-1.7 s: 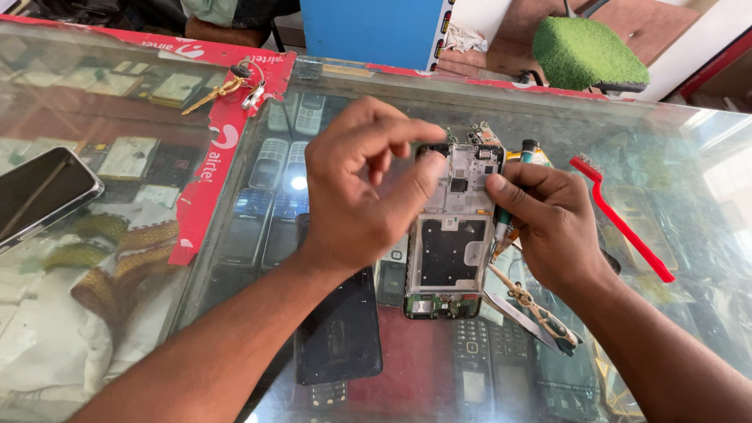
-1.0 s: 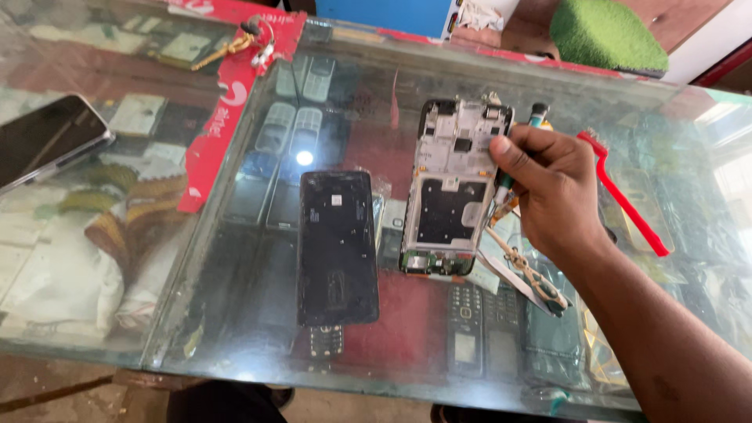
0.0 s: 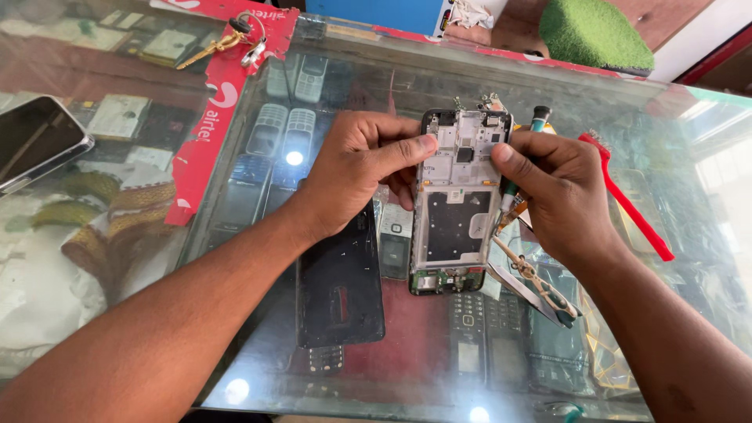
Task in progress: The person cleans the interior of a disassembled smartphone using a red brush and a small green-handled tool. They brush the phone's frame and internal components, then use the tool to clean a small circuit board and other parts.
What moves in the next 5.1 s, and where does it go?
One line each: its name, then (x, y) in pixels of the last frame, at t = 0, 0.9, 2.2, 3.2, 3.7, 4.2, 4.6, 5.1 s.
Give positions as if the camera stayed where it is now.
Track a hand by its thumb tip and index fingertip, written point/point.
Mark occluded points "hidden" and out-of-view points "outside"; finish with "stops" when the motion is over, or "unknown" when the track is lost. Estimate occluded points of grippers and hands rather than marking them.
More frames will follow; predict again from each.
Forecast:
opened smartphone frame: (459, 202) (452, 201) (443, 154) (436, 160) (430, 161) (427, 161) (427, 161) (425, 169)
green-handled screwdriver: (513, 182) (557, 157) (525, 177) (565, 157) (557, 196) (557, 200) (550, 194) (538, 190)
small green circuit board: (448, 281) (448, 281) (438, 237) (438, 242) (444, 237) (444, 237) (437, 239) (434, 239)
left hand: (428, 141)/(441, 162) (422, 140)/(433, 163) (433, 176)/(427, 100) (417, 191)/(417, 127) (414, 185)/(408, 126) (411, 183)/(403, 126) (409, 186)/(406, 123) (413, 200)/(402, 146)
right hand: (503, 149)/(489, 155) (521, 170)/(616, 122) (479, 185)/(495, 156) (581, 131)/(581, 96) (555, 194)/(561, 177) (572, 196)/(557, 191) (550, 186)/(563, 166) (521, 200)/(549, 154)

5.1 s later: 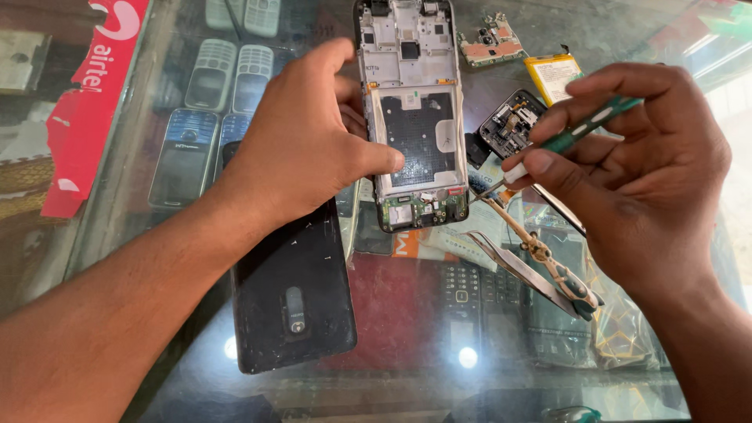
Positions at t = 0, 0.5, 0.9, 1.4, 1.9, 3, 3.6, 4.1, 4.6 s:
opened smartphone frame: (412, 115) (407, 131) (402, 120) (397, 117) (404, 125) (405, 109) stops
green-handled screwdriver: (564, 141) (568, 142) (555, 140) (547, 141) (550, 139) (576, 161) (596, 163) (652, 216) (668, 236)
small green circuit board: (424, 208) (416, 204) (421, 200) (419, 203) (421, 203) (452, 169) (456, 187) (485, 200) (472, 202)
left hand: (397, 159)/(381, 84) (393, 155)/(382, 102) (414, 230)/(445, 187) (416, 232)/(446, 190) (415, 231)/(432, 190) (436, 193)/(447, 144) (450, 206)/(465, 170) (455, 221)/(450, 214) (446, 226)/(445, 196)
right hand: (538, 156)/(584, 90) (526, 149)/(591, 80) (521, 148)/(583, 96) (518, 151)/(572, 100) (520, 144)/(576, 96) (559, 146)/(515, 137) (494, 206)/(503, 180) (515, 221)/(534, 202) (523, 224)/(537, 213)

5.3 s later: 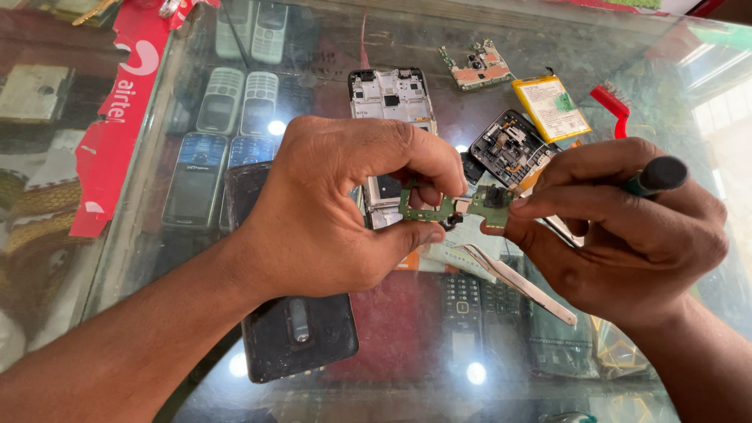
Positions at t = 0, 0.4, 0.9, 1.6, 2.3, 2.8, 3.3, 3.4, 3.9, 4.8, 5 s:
green-handled screwdriver: (635, 188) (624, 194) (623, 194) (609, 190) (576, 193) (565, 204) (571, 200) (573, 199) (642, 197) (630, 214) (587, 217)
small green circuit board: (458, 207) (458, 210) (459, 212) (453, 213) (460, 207) (464, 208) (460, 202) (459, 203) (468, 215) (479, 230) (481, 238)
left hand: (446, 233)/(450, 191) (445, 239)/(448, 195) (446, 247)/(446, 199) (445, 236)/(443, 208) (439, 212)/(438, 213) (443, 200)/(442, 208) (435, 246)/(476, 182) (436, 239)/(472, 183) (450, 266)/(481, 200) (460, 260)/(465, 243) (460, 262)/(474, 245)
right hand: (508, 209)/(531, 190) (501, 203)/(520, 190) (505, 201)/(522, 192) (496, 213)/(515, 192) (513, 200)/(508, 181) (514, 203)/(497, 186) (529, 197)/(507, 180) (531, 199)/(509, 183) (535, 203)/(545, 183) (536, 238)/(562, 173) (543, 232)/(527, 185)

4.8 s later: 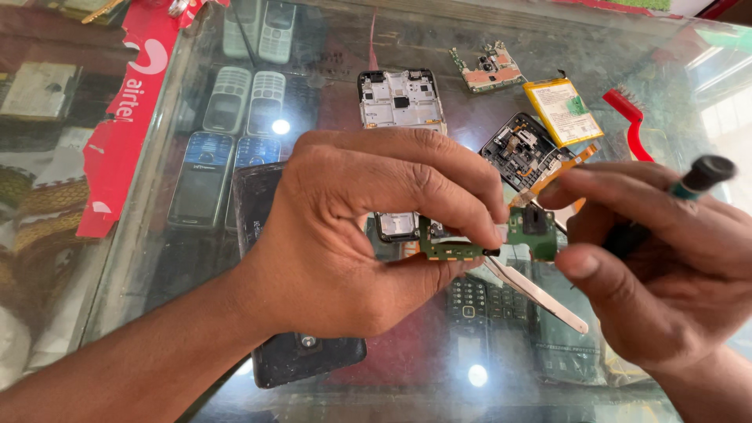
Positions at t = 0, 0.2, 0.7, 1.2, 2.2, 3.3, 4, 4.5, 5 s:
green-handled screwdriver: (646, 223) (600, 225) (638, 219) (644, 219) (591, 215) (591, 216) (601, 227) (596, 219) (582, 210)
small green circuit board: (491, 237) (493, 245) (495, 236) (497, 230) (494, 209) (475, 222) (474, 229) (475, 206) (472, 191)
left hand: (473, 268)/(481, 252) (473, 270)/(490, 254) (485, 259)/(492, 220) (493, 265)/(490, 229) (458, 241)/(521, 226) (471, 264)/(492, 217) (456, 239)/(463, 223) (466, 209)/(466, 193) (459, 205)/(459, 186)
right hand: (549, 246)/(576, 180) (555, 239)/(538, 191) (556, 240)/(570, 209) (550, 235)/(569, 205) (539, 217)/(529, 197) (536, 218)/(530, 196) (528, 235)/(534, 210) (531, 220)/(534, 170) (517, 206)/(515, 169)

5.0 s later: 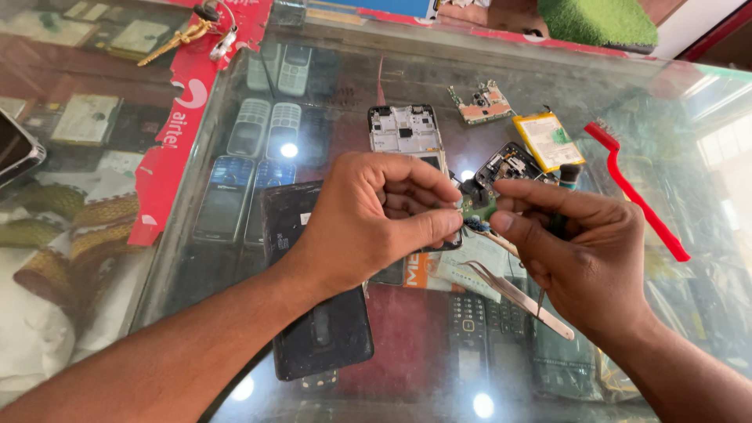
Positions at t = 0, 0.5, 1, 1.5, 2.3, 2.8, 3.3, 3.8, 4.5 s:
green-handled screwdriver: (557, 226) (548, 230) (547, 232) (542, 233) (545, 234) (544, 236) (546, 232) (558, 229) (588, 176)
small green circuit board: (464, 209) (463, 210) (464, 217) (458, 222) (458, 219) (459, 218) (458, 211) (446, 197) (448, 191)
left hand: (452, 220)/(453, 205) (449, 223)/(451, 214) (447, 227)/(448, 216) (444, 224)/(447, 216) (444, 221)/(448, 207) (446, 218)/(452, 207) (447, 221)/(455, 204) (436, 203)/(447, 170) (439, 205)/(446, 172)
right hand: (503, 223)/(501, 192) (496, 233)/(490, 200) (494, 234)/(486, 200) (485, 241)/(481, 197) (486, 242)/(477, 201) (486, 241)/(479, 204) (492, 232)/(484, 199) (551, 201)/(538, 156) (611, 179)/(635, 154)

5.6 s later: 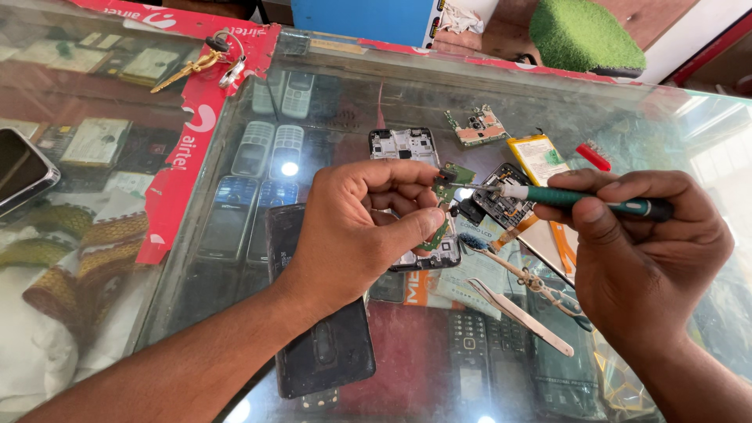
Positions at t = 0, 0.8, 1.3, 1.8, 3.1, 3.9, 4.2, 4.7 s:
green-handled screwdriver: (564, 199) (567, 198) (568, 198) (601, 184) (553, 203) hidden hidden hidden
small green circuit board: (442, 203) (443, 204) (441, 203) (439, 200) (439, 206) (448, 217) stops
worn toothbrush with blue bristles: (529, 278) (529, 278) (529, 278) (529, 278) (523, 266) (530, 226) (521, 235) (523, 229)
left hand: (438, 216)/(439, 180) (437, 216)/(440, 180) (436, 215)/(439, 178) (431, 214)/(435, 177) (432, 218)/(437, 185) (441, 231)/(449, 197) stops
right hand: (587, 199)/(605, 199) (589, 195)/(608, 197) (589, 198)/(606, 194) (622, 151)/(649, 111) (510, 272)/(513, 256) (520, 222)/(516, 195) (510, 235)/(498, 210) (516, 233)/(505, 210)

